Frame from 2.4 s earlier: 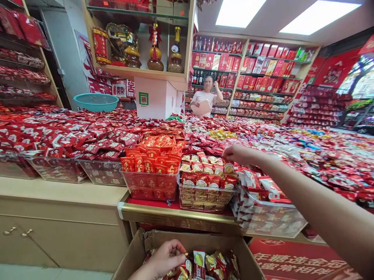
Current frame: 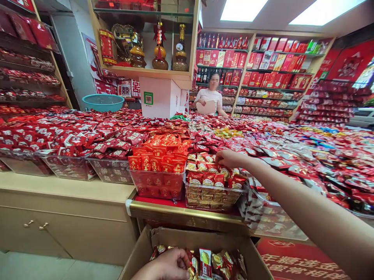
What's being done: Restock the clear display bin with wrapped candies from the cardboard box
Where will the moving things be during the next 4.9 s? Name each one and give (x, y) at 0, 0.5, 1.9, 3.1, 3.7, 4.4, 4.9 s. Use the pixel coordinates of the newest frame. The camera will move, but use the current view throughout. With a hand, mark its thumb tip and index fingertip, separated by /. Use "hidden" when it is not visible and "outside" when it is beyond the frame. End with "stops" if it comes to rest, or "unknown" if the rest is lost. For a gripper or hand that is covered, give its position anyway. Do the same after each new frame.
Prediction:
red and white wrapped candy with yellow-green end: (205, 262) (205, 262) (205, 262) (205, 262) (205, 262) (205, 262) (201, 253)
left hand: (188, 279)/(190, 270) outside/(189, 272) outside/(188, 275) outside/(188, 278) outside/(188, 279) outside outside/(180, 271)
right hand: (222, 163)/(216, 164) (218, 163)/(212, 165) (231, 165)/(230, 168) (205, 171)/(204, 172) (202, 167)/(202, 166) (193, 175)/(194, 177) outside/(202, 260)

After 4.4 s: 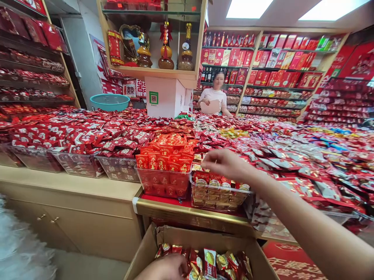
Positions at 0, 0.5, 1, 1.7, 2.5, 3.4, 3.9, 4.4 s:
red and white wrapped candy with yellow-green end: (210, 263) (206, 253) (202, 242) (203, 236) (203, 237) (211, 225) (234, 154) hidden
left hand: outside/(187, 278) outside/(185, 268) (202, 257)/(202, 252) (200, 238)/(198, 230) (205, 250)/(204, 226) (202, 246)/(204, 242) unknown
right hand: (201, 173)/(201, 176) outside/(207, 259) (205, 254)/(206, 254) (212, 238)/(211, 241) (213, 237)/(209, 227) (226, 217)/(217, 214) (235, 150)/(228, 151) (232, 154)/(229, 154)

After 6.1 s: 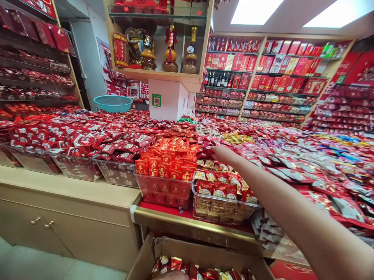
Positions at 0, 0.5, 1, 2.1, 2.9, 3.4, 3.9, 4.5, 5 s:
right hand: (212, 154)/(212, 153) (225, 146)/(223, 146) (225, 149)/(221, 150) (222, 164)/(220, 160) (225, 159)/(221, 161) (226, 152)/(220, 153) (212, 138)/(216, 138) (207, 147)/(207, 149) unknown

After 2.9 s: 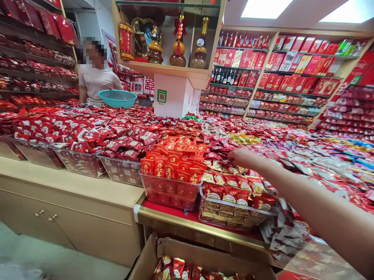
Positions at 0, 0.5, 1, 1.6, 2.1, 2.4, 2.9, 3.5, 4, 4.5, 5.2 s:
red and gold wrapped candy: hidden hidden hidden hidden hidden hidden (211, 255) (212, 266) hidden hidden hidden
red and gold wrapped candy: hidden hidden hidden hidden hidden hidden (209, 274) (203, 269) (206, 268) (203, 267) (204, 275)
left hand: (177, 254)/(182, 242) (179, 246)/(181, 245) (176, 253)/(181, 241) (187, 278)/(189, 272) unknown
right hand: (233, 160)/(229, 162) (236, 153)/(229, 154) (220, 138)/(224, 138) (217, 148)/(217, 150) unknown

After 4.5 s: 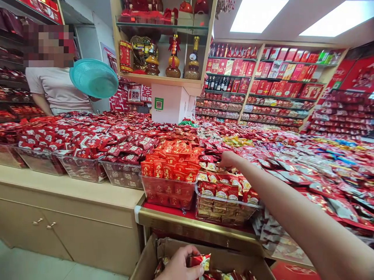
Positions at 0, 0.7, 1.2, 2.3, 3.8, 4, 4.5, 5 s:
red and gold wrapped candy: (200, 261) (202, 268) (203, 272) (199, 272) (199, 273) (200, 274) (214, 242) (221, 238)
left hand: (201, 271)/(199, 261) outside/(202, 269) outside/(202, 271) outside/(202, 272) outside/(200, 273) outside/(202, 274) (217, 247)/(215, 245) (218, 234)/(223, 241)
right hand: (219, 167)/(224, 169) (231, 169)/(232, 169) (220, 169)/(219, 167) (217, 168)/(220, 168) (224, 167)/(226, 167) (221, 168)/(223, 166) (223, 252)/(217, 232) (230, 237)/(225, 235)

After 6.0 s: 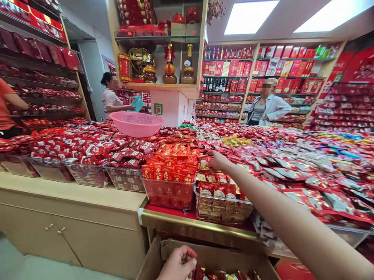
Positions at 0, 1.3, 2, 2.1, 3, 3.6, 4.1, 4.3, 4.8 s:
red and gold durian candy: hidden hidden hidden hidden hidden (203, 191) (192, 248) stops
left hand: (199, 261)/(196, 258) (194, 271)/(197, 268) (194, 276)/(199, 274) (194, 277)/(199, 275) outside/(200, 278) (196, 266)/(204, 254) (195, 252)/(200, 248) (195, 254)/(198, 251) (197, 252)/(200, 252)
right hand: (207, 165)/(206, 154) (205, 166)/(201, 161) (202, 170)/(201, 162) (203, 171)/(202, 163) (207, 160)/(207, 158) (207, 183)/(206, 179) (215, 171)/(211, 168) (212, 172)/(210, 171) (215, 167)/(212, 168)

